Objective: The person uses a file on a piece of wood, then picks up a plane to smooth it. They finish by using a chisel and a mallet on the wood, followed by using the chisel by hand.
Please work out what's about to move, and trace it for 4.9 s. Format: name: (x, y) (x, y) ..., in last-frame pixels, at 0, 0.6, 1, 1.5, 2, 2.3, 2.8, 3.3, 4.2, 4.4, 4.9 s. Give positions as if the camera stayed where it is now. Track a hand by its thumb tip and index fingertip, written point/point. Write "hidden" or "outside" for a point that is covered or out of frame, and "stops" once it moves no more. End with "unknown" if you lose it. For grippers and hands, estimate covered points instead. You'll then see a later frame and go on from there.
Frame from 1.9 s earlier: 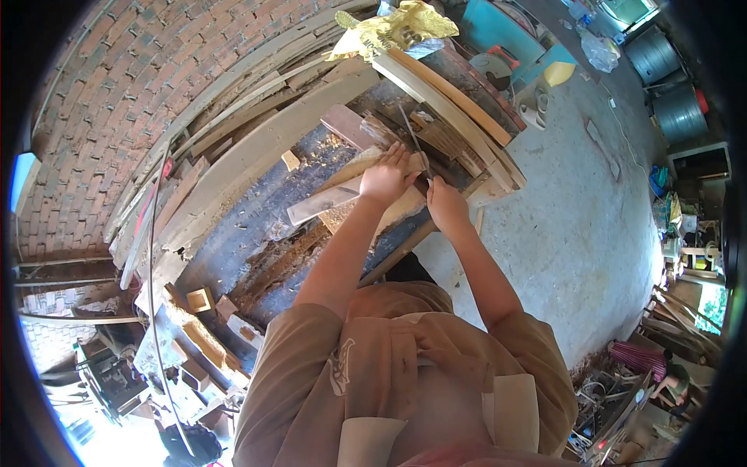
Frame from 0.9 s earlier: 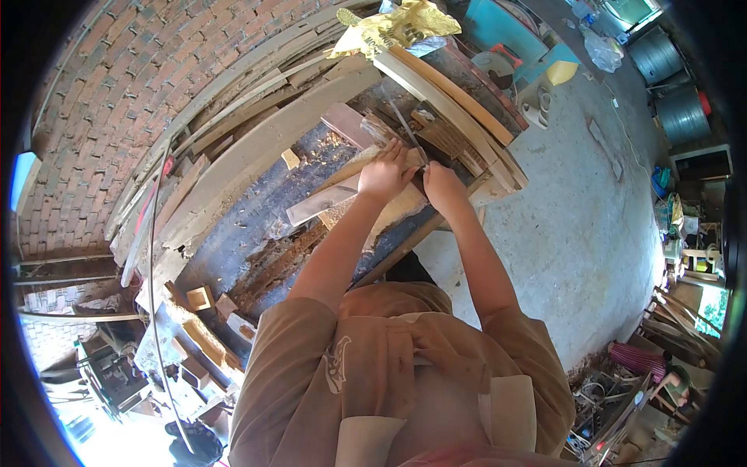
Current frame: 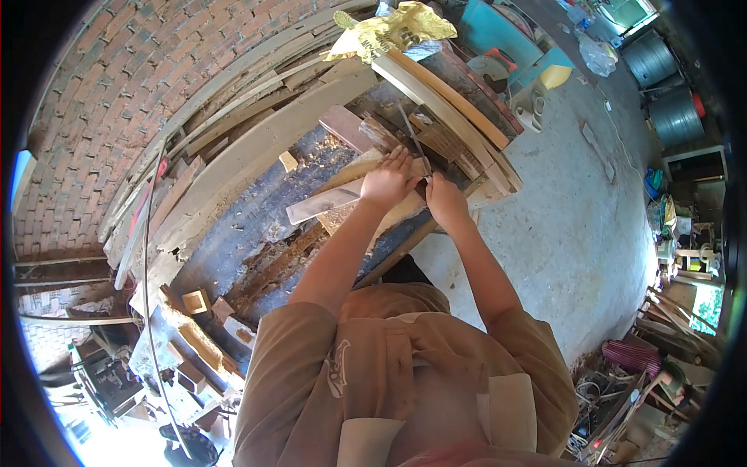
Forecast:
long metal file: (414, 139) (421, 158) (422, 155) (429, 173) (408, 131) (434, 182) (421, 152) (417, 144) (412, 138) (427, 173) (410, 133)
right hand: (428, 181)/(433, 186) (442, 211)/(447, 214) (444, 205)/(449, 209) (448, 230)/(452, 230) (428, 179)/(432, 182) (454, 241)/(458, 242) (439, 199)/(442, 202) (433, 186)/(437, 190) (430, 185)/(436, 190) (449, 231)/(452, 232) (427, 179)/(430, 182)

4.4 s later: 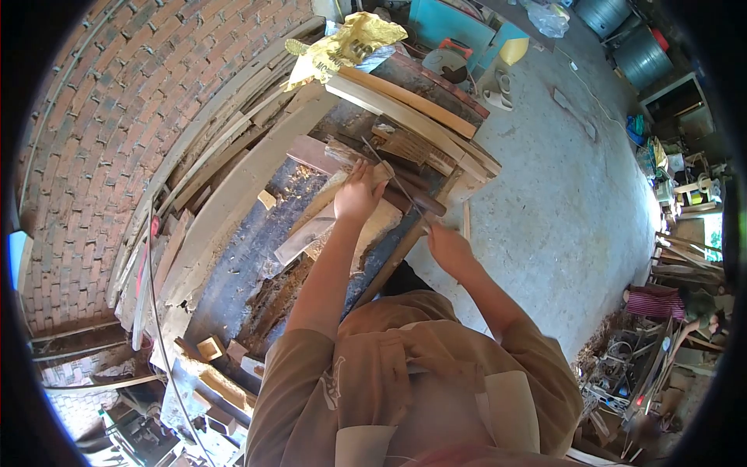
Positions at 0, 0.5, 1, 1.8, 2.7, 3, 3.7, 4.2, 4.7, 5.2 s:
long metal file: (396, 182) (370, 147) (392, 176) (379, 158) (369, 149) (403, 190) (402, 188) (369, 149) (396, 180) (398, 182)
right hand: (429, 233)/(434, 233) (396, 188)/(400, 190) (424, 224)/(430, 225) (409, 205)/(414, 205) (400, 195)/(407, 196) (434, 240)/(437, 238) (433, 237)/(438, 237) (400, 191)/(406, 194) (430, 231)/(434, 231) (430, 234)/(435, 235)

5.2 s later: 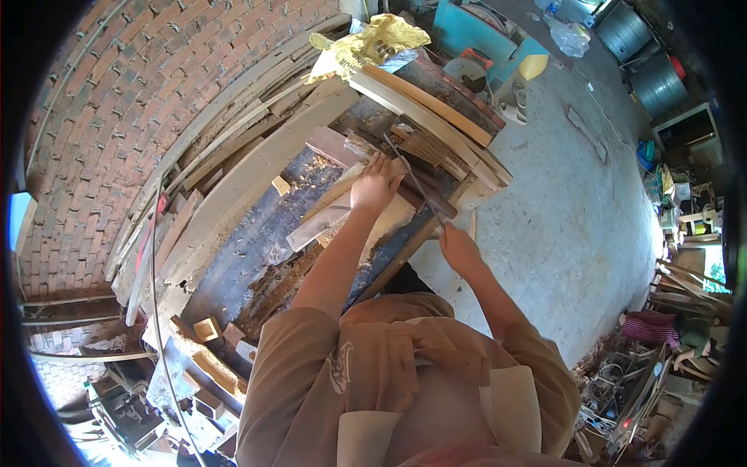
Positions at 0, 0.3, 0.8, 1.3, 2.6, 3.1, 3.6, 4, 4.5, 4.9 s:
long metal file: (414, 180) (405, 168) (421, 198) (463, 261) (479, 126) (446, 114) (448, 107) stops
short pale wooden slat: (347, 203) (348, 203) (346, 203) (348, 204) (351, 199) (351, 199) (351, 199) (346, 204) (329, 210) (333, 208)
right hand: (441, 233)/(446, 235) (433, 211)/(438, 214) (449, 248)/(453, 249) (470, 279)/(473, 283) (466, 159)/(471, 165) (447, 142)/(453, 134) (423, 137)/(427, 120) (425, 189)/(428, 175) (417, 199)/(418, 181) (421, 175)/(426, 162)

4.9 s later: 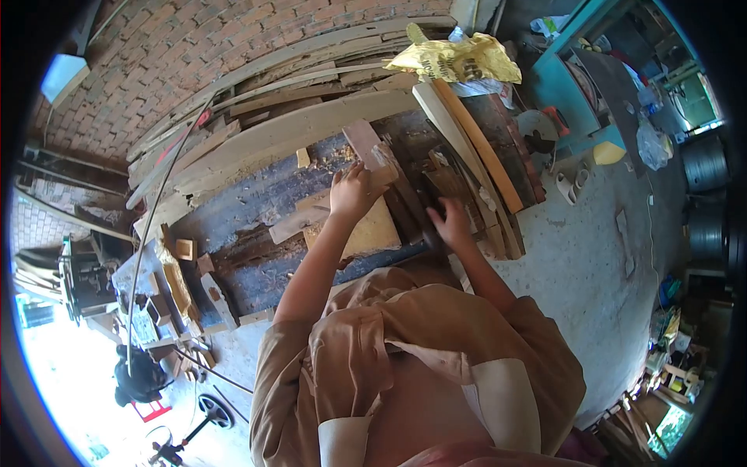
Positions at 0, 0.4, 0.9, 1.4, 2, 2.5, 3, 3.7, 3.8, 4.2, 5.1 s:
long metal file: (466, 177) (466, 177) (467, 169) (473, 171) (373, 155) (289, 186) (282, 183) (284, 186) (283, 188) (275, 191) (285, 249)
short pale wooden slat: (334, 203) (335, 203) (336, 203) (332, 205) (315, 224) stops
left hand: (383, 190)/(366, 171) (385, 186)/(370, 170) (385, 183)/(367, 170) (378, 182)/(361, 165) (353, 185)/(334, 179) (352, 182)/(331, 178) (353, 183)/(329, 177) (353, 182)/(329, 171) (353, 182)/(330, 171) (354, 183)/(332, 172) (355, 188)/(339, 173)
right hand: (430, 213)/(442, 203) (498, 187)/(510, 183) (491, 196)/(501, 190) (483, 196)/(492, 192) (418, 176)/(414, 175) (369, 176)/(379, 180) (365, 176)/(373, 180) (363, 179)/(374, 181) (363, 180)/(375, 184) (367, 185)/(376, 189) (411, 223)/(417, 227)

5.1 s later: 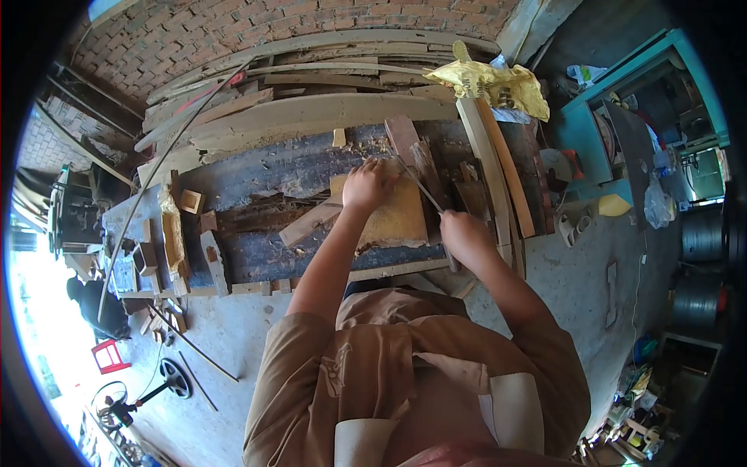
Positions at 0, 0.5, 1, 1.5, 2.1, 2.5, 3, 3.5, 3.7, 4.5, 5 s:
long metal file: (419, 184) (414, 182) (384, 141) (422, 186) (428, 201) (398, 159) (428, 195) (404, 162) (414, 183) (416, 185) (395, 153)
right hand: (446, 220)/(449, 226) (436, 223)/(440, 226) (406, 175)/(411, 179) (450, 221)/(453, 225) (455, 245)/(460, 248) (425, 194)/(428, 198) (457, 238)/(462, 243) (420, 195)/(424, 200) (433, 225)/(435, 228) (435, 223)/(439, 227) (412, 186)/(419, 191)

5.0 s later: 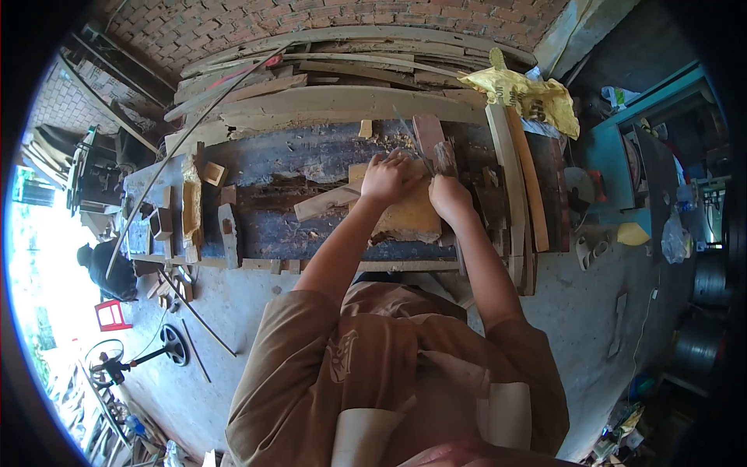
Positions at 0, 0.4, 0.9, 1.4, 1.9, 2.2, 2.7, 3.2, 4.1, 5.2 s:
long metal file: (418, 148) (423, 153) (424, 152) (433, 173) (428, 156) (444, 204) (424, 150) (441, 188) (433, 168) (426, 160)
right hand: (431, 183)/(438, 189) (434, 190)/(439, 197) (434, 192)/(439, 199) (442, 209)/(446, 216) (438, 198)/(441, 205) (454, 244)/(459, 248) (437, 195)/(441, 201) (453, 228)/(457, 236) (445, 206)/(450, 212) (445, 204)/(450, 209)

